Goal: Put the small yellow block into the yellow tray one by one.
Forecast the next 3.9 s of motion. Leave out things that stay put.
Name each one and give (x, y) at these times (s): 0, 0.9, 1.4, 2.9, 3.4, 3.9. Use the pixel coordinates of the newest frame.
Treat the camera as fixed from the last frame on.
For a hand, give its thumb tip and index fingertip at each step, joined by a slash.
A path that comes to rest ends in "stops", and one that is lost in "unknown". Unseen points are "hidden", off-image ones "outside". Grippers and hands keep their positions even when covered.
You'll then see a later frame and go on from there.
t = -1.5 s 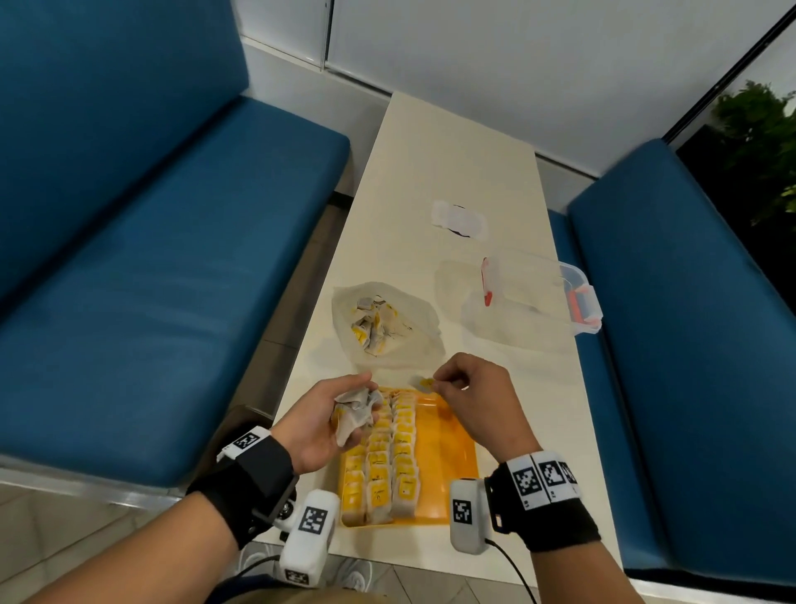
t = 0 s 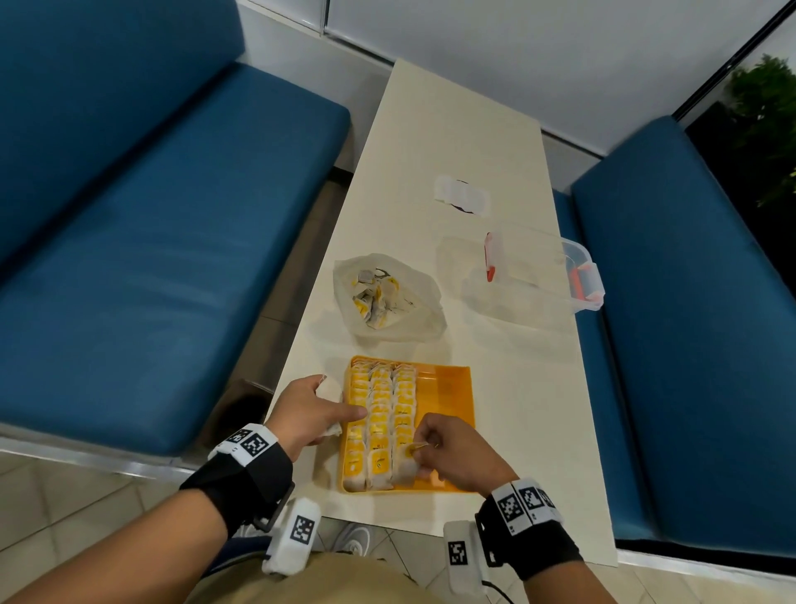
small yellow-and-white block: (412, 450) (405, 468) stops
small yellow-and-white block: hidden hidden hidden (443, 359) (429, 380) (427, 379)
bunch of yellow-and-white blocks: (333, 427) (329, 402) (321, 403) (338, 381) (336, 366) (333, 372)
left hand: (371, 409)/(332, 385) (363, 411)/(350, 403) (337, 355)/(335, 388) (368, 354)/(354, 362) (368, 384)/(349, 373) (366, 390)/(346, 378)
right hand: (420, 452)/(418, 448) (402, 486)/(414, 450) (409, 440)/(420, 422) (453, 352)/(444, 350) (447, 373)/(438, 375) (428, 377)/(435, 379)

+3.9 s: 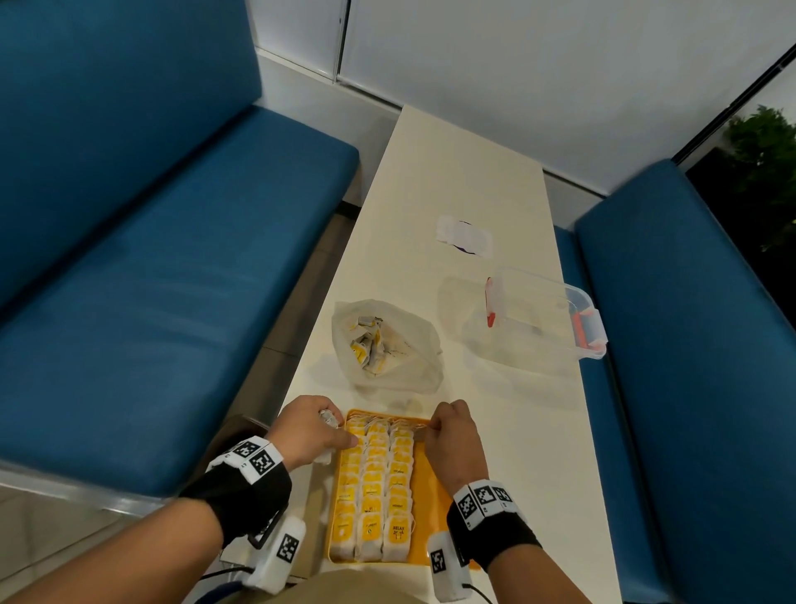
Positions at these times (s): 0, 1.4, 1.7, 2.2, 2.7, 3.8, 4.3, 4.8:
small yellow-and-white block: hidden (361, 448) (359, 447) (412, 422) (435, 455) (422, 437) stops
small yellow-and-white block: hidden hidden hidden hidden hidden hidden (309, 413) (348, 428)
bunch of yellow-and-white blocks: (328, 421) (358, 425) (353, 427) (340, 422) (326, 420) (323, 422) (323, 407) (357, 412)
left hand: (360, 442)/(341, 427) (371, 386)/(384, 407) (364, 390)/(378, 407) (355, 398)/(359, 402) (344, 409)/(334, 411) (350, 446)/(337, 426) (326, 364)/(341, 395) (359, 377)/(377, 404)
right hand: (425, 427)/(433, 430) (357, 451)/(348, 433) (364, 462)/(353, 448) (424, 424)/(428, 424) (453, 457)/(436, 449) (429, 436)/(424, 433) (452, 428)/(443, 416) (359, 437)/(359, 418)

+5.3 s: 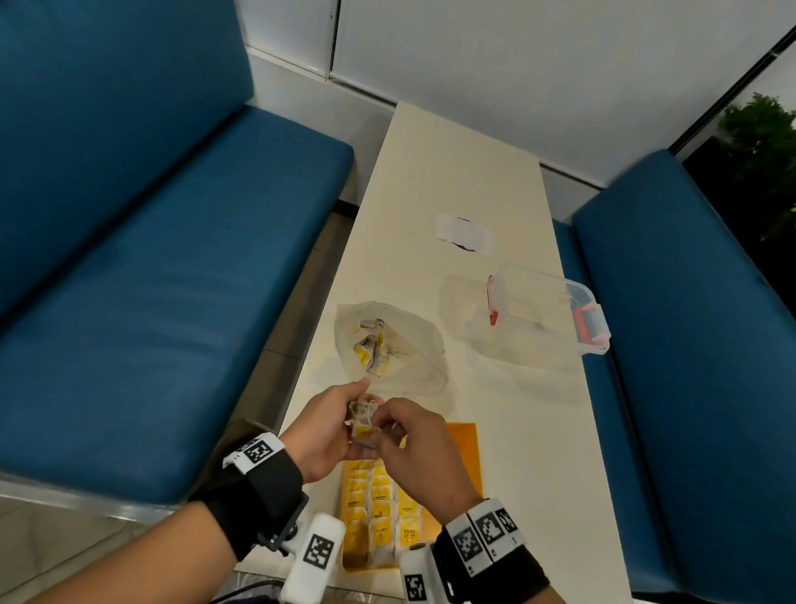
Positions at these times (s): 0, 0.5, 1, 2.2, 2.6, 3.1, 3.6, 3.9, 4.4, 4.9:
small yellow-and-white block: (364, 431) (401, 416) (451, 439) (431, 447) (430, 443) (430, 443) (430, 442) (430, 442) hidden hidden
small yellow-and-white block: hidden (383, 446) (384, 451) (386, 449) (386, 448) (403, 441) (445, 435) (444, 462) (426, 457) (424, 451)
left hand: (371, 381)/(387, 405) (381, 403)/(383, 408) (355, 418)/(373, 416) (384, 425)/(382, 428) (389, 424)/(387, 423) (394, 428)/(393, 432) (371, 406)/(357, 419) (365, 423)/(356, 405) (359, 423)/(356, 410) (359, 425)/(357, 413)
right hand: (377, 435)/(369, 430) (414, 419)/(418, 419) (466, 438)/(467, 441) (439, 454)/(433, 443) (436, 446)/(439, 435) (415, 451)/(403, 436) (459, 433)/(459, 430) (461, 459)/(453, 457) (441, 452)/(434, 449) (433, 449)/(431, 445)

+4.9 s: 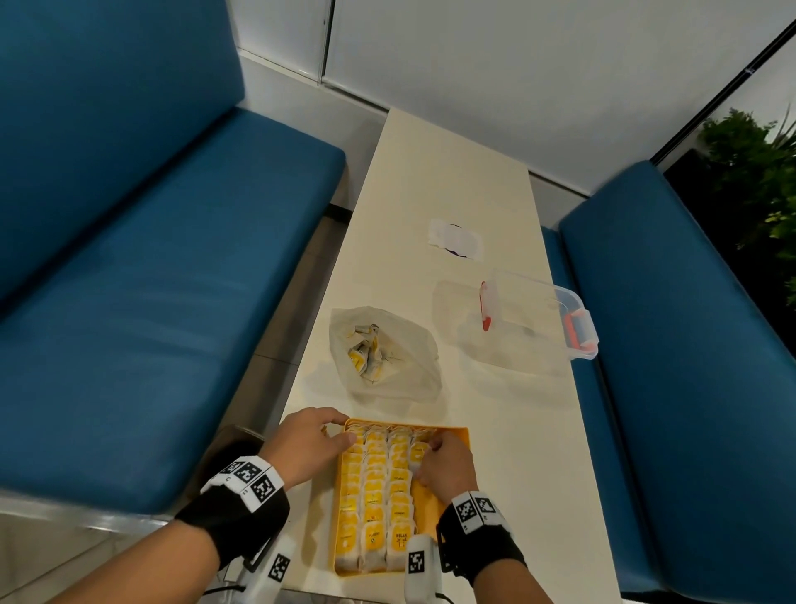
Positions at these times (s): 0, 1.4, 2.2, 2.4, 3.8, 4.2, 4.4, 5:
small yellow-and-white block: hidden (366, 436) (390, 419) (392, 409) (409, 474) stops
bunch of yellow-and-white blocks: hidden (359, 441) hidden hidden hidden hidden hidden (305, 440)
left hand: (354, 431)/(352, 418) (369, 400)/(388, 425) (385, 422)/(384, 428) (394, 418)/(387, 411) (345, 430)/(339, 413) (346, 431)/(340, 417) (345, 431)/(339, 417) (322, 376)/(337, 405)
right hand: (428, 454)/(425, 450) (359, 447)/(361, 417) (392, 427)/(391, 380) (395, 408)/(402, 400) (429, 470)/(417, 461) (416, 465)/(418, 456) (422, 460)/(419, 450) (409, 437)/(410, 430)

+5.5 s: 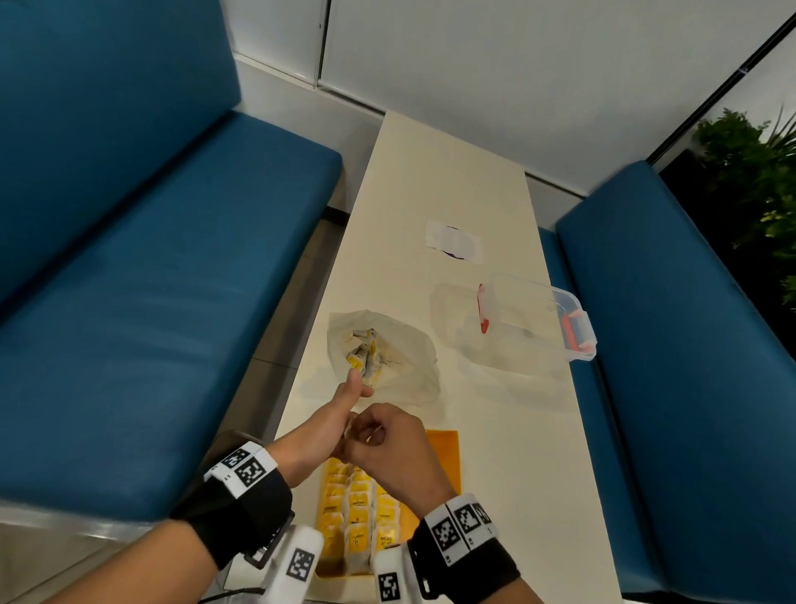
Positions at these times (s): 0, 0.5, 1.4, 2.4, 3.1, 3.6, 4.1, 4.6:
small yellow-and-white block: hidden (374, 426) (389, 423) (407, 486) hidden hidden hidden hidden
left hand: (354, 367)/(380, 391) (370, 375)/(401, 390) (382, 426)/(378, 421) (342, 435)/(343, 417) (364, 362)/(376, 359) (358, 366)/(380, 345) (381, 378)/(378, 366) (375, 359)/(367, 365)
right hand: (342, 443)/(352, 435) (379, 426)/(375, 427) (394, 427)/(396, 425) (413, 487)/(413, 474) (424, 367)/(427, 359) (423, 354)/(411, 349) (428, 361)/(415, 357) (426, 366)/(413, 362)

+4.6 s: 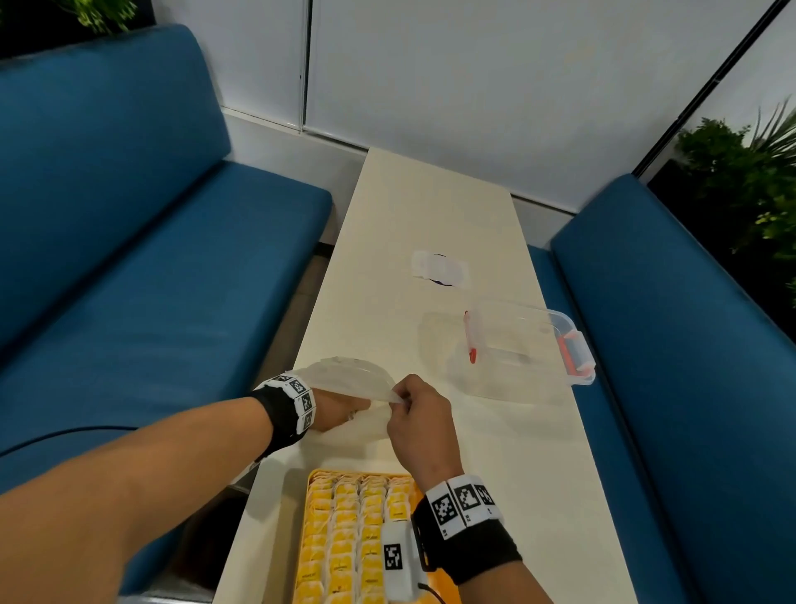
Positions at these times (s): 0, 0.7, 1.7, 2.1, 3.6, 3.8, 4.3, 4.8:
small yellow-and-white block: hidden hidden hidden (380, 464) (393, 479) (404, 485) (420, 523) (400, 554)
bunch of yellow-and-white blocks: hidden hidden (357, 389) (344, 462) (319, 494) (322, 495) stops
translucent plastic bag: (351, 397) (369, 385) (378, 390) stops
left hand: (357, 400)/(349, 407) (376, 393)/(383, 400) (349, 372)/(356, 365) (345, 429)/(363, 423) (330, 450)/(346, 466) (331, 451)/(347, 467) (338, 453)/(352, 468) (337, 455)/(352, 472)
right hand: (405, 406)/(390, 403) (423, 392)/(415, 395) (416, 412)/(429, 388) (362, 475)/(358, 448) (394, 472)/(405, 476) (413, 478)/(416, 479) (433, 524)/(426, 518) (412, 562)/(404, 545)

